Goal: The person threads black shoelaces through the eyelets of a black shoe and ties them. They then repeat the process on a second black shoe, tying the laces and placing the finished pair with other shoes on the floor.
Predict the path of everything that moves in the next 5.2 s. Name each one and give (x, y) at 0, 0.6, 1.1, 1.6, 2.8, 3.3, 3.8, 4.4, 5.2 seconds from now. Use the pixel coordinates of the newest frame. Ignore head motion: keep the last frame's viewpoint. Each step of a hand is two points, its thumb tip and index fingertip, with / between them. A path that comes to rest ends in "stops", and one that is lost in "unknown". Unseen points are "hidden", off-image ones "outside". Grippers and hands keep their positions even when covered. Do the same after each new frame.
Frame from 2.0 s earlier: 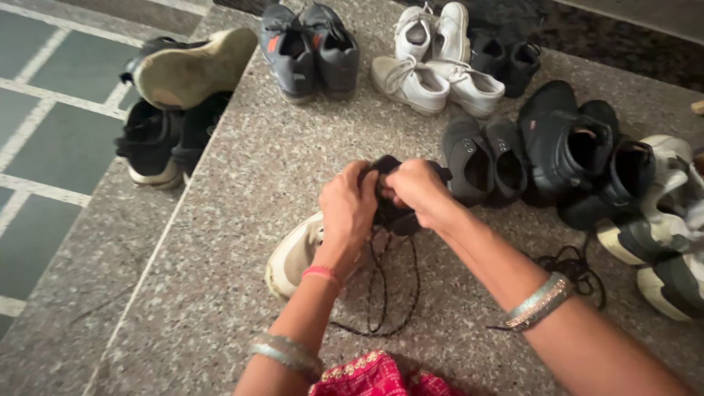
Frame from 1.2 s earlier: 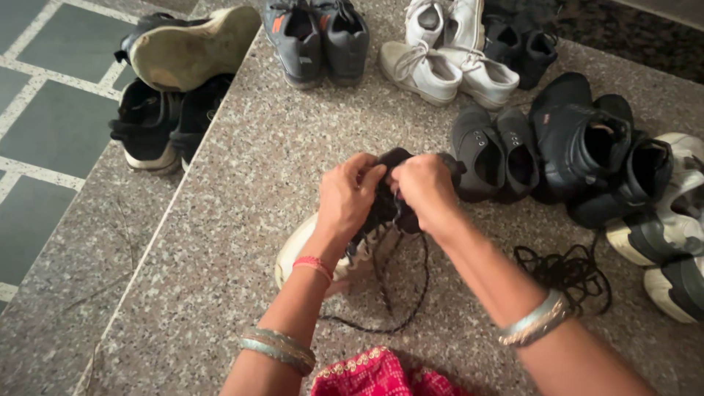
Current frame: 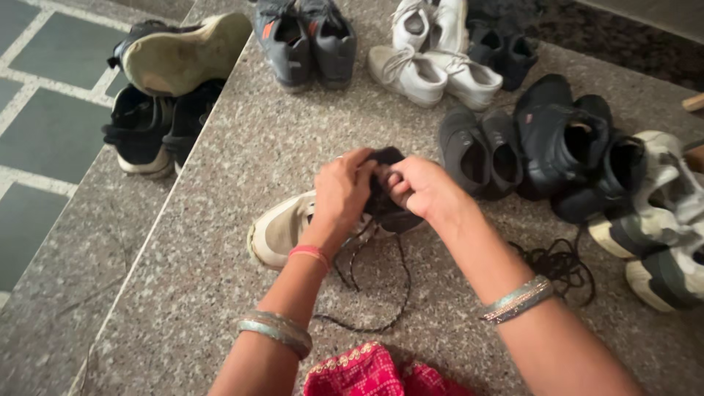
black and cream sneaker: (347, 211) (353, 210) (357, 208) (352, 209) (345, 193) (378, 227) (377, 225) (372, 218) (359, 209)
black speckled shoelace: (374, 259) (373, 259) (376, 253) (372, 254) (384, 250) (396, 242) (402, 241) (397, 251) (403, 255)
left hand: (371, 162)/(370, 155) (374, 161)/(374, 152) (374, 163)/(376, 149) (370, 168)/(376, 150) (383, 161)/(381, 151) (380, 170)/(382, 154) (379, 172)/(382, 156) (376, 166)/(379, 156) (373, 170)/(385, 154)
right hand: (392, 172)/(391, 178) (389, 165)/(394, 173) (388, 170)/(388, 178) (395, 168)/(390, 175) (407, 158)/(413, 158) (386, 170)/(392, 166) (400, 163)/(403, 170) (389, 170)/(397, 171) (409, 149)/(408, 155)

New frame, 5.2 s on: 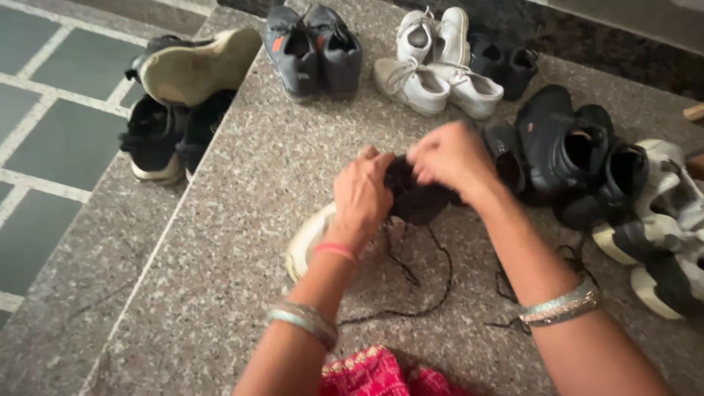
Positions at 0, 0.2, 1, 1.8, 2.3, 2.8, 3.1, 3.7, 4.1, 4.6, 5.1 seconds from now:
black and cream sneaker: (365, 218) (362, 216) (353, 210) (349, 210) (349, 206) (346, 206) (344, 202) (350, 197) (350, 193) (343, 198) (347, 202)
black speckled shoelace: (409, 264) (405, 265) (392, 265) (381, 270) (380, 264) (381, 264) (382, 261) (388, 257) stops
left hand: (380, 180)/(392, 164) (381, 185)/(398, 169) (374, 182)/(386, 169) (381, 187)/(379, 176) (388, 194)/(391, 170) (378, 180)/(407, 151) (379, 179)/(402, 148) (392, 175)/(388, 161) (390, 163)/(381, 153) (385, 173)/(378, 161) (373, 186)/(376, 168)
right hand: (416, 159)/(414, 165) (410, 162)/(410, 165) (404, 172)/(394, 174) (401, 180)/(394, 181) (411, 171)/(399, 168) (410, 172)/(393, 169) (400, 165)/(392, 162) (399, 156)/(395, 158) (394, 156)/(396, 157) (383, 156)/(386, 158) (387, 167)/(386, 167)

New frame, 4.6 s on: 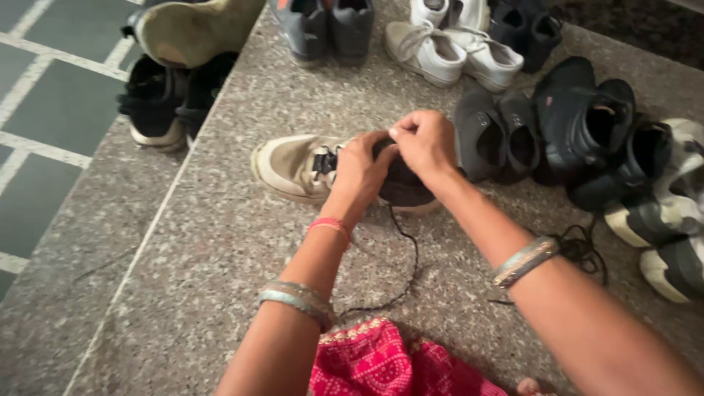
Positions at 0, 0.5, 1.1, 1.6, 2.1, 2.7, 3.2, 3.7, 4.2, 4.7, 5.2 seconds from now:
black and cream sneaker: (350, 173) (341, 176) (360, 182) (361, 176) (382, 164) (376, 147) (371, 167) (380, 178) (365, 175) (358, 178) (364, 179)
black speckled shoelace: (398, 229) (397, 228) (401, 233) (396, 230) (391, 228) (388, 221) (378, 223) (328, 172) (330, 138) (403, 156) (385, 142)
left hand: (394, 147)/(387, 135) (381, 160)/(384, 142) (386, 151)/(393, 143) (383, 141)/(391, 132) (402, 143)/(418, 136) (399, 140)/(410, 134) (380, 117)/(373, 138) (393, 127)/(378, 144) (385, 137)/(369, 149) (388, 157)/(374, 166) (386, 148)/(379, 159)
right hand: (392, 129)/(395, 132) (396, 141)/(395, 141) (406, 128)/(405, 130) (408, 127)/(403, 126) (431, 118)/(430, 128) (465, 82)/(467, 91) (402, 125)/(402, 129) (399, 132)/(397, 139) (386, 135)/(384, 135) (488, 92)/(487, 91) (396, 138)/(389, 139)

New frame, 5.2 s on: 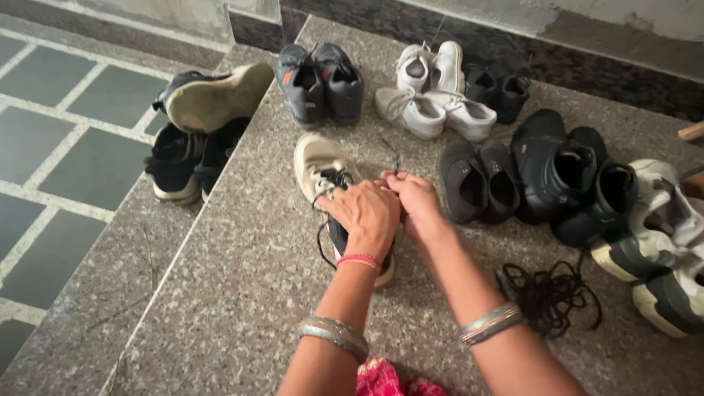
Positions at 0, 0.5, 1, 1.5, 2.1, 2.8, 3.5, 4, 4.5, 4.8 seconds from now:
black and cream sneaker: (348, 209) (355, 208) (361, 201) stops
black speckled shoelace: (380, 181) (405, 195) (348, 195) (352, 193) (358, 188) (358, 171) (398, 130) (397, 99) (396, 112) (373, 169)
left hand: (379, 187)/(373, 197) (384, 196)/(372, 204) (322, 170)/(317, 184) (337, 200)/(324, 219) (298, 207)/(295, 210) (228, 49)/(228, 90) unknown
right hand: (390, 178)/(383, 180) (447, 153)/(443, 152) (421, 179)/(421, 199) (396, 179)/(395, 187) (414, 159)/(414, 156) (512, 48)/(496, 57) outside/(396, 6) outside outside (459, 32)/(448, 42)

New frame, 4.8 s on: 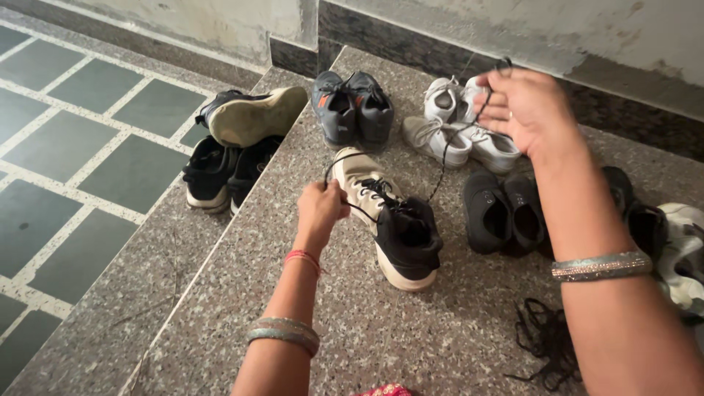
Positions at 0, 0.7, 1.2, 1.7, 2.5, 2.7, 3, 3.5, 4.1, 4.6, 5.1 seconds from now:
black speckled shoelace: (396, 196) (396, 185) (390, 177) (415, 186) (371, 198) (368, 226) (369, 225) (382, 192) stops
left hand: (338, 181)/(342, 196) (385, 129)/(387, 141) (363, 180)/(363, 181) (411, 227)/(386, 210) (362, 129)/(366, 147) (383, 176)/(382, 177) (358, 177)/(362, 172) (390, 222)/(383, 217) (384, 217)/(383, 217) (387, 215)/(386, 217) (397, 216)/(397, 225)
right hand: (489, 75)/(477, 83) (412, 142)/(414, 154) (430, 118)/(424, 122) (555, 92)/(549, 97) (367, 180)/(362, 181) (374, 200)/(363, 196) (384, 198)/(384, 194) (408, 213)/(407, 207) (414, 212)/(408, 206) (412, 213)/(407, 208) (408, 218)/(401, 217)

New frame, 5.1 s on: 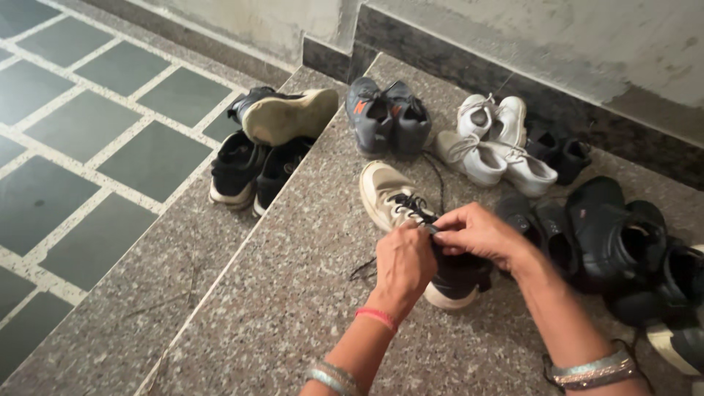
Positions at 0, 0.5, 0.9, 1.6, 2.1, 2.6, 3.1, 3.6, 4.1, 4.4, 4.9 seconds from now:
black speckled shoelace: (412, 209) (410, 209) (413, 211) (414, 207) (438, 206) (411, 202) (441, 206) (454, 164) (412, 208) (419, 204) (443, 214)
left hand: (427, 237)/(425, 245) (419, 239)/(416, 240) (421, 232)/(414, 235) (438, 235)/(420, 229) (398, 232)/(383, 220) (399, 232)/(377, 217) (404, 235)/(396, 228) (461, 188)/(446, 169) (374, 134)/(373, 127) (410, 101)/(406, 86) (472, 114)/(476, 144)
right hand: (435, 238)/(428, 237) (435, 233)/(427, 234) (445, 238)/(439, 231) (441, 231)/(441, 226) (554, 186)/(569, 169) (420, 217)/(421, 212) (508, 182)/(510, 181) (461, 160)/(459, 146) (452, 228)/(456, 236) (509, 175)/(504, 177) (563, 128)/(547, 124)

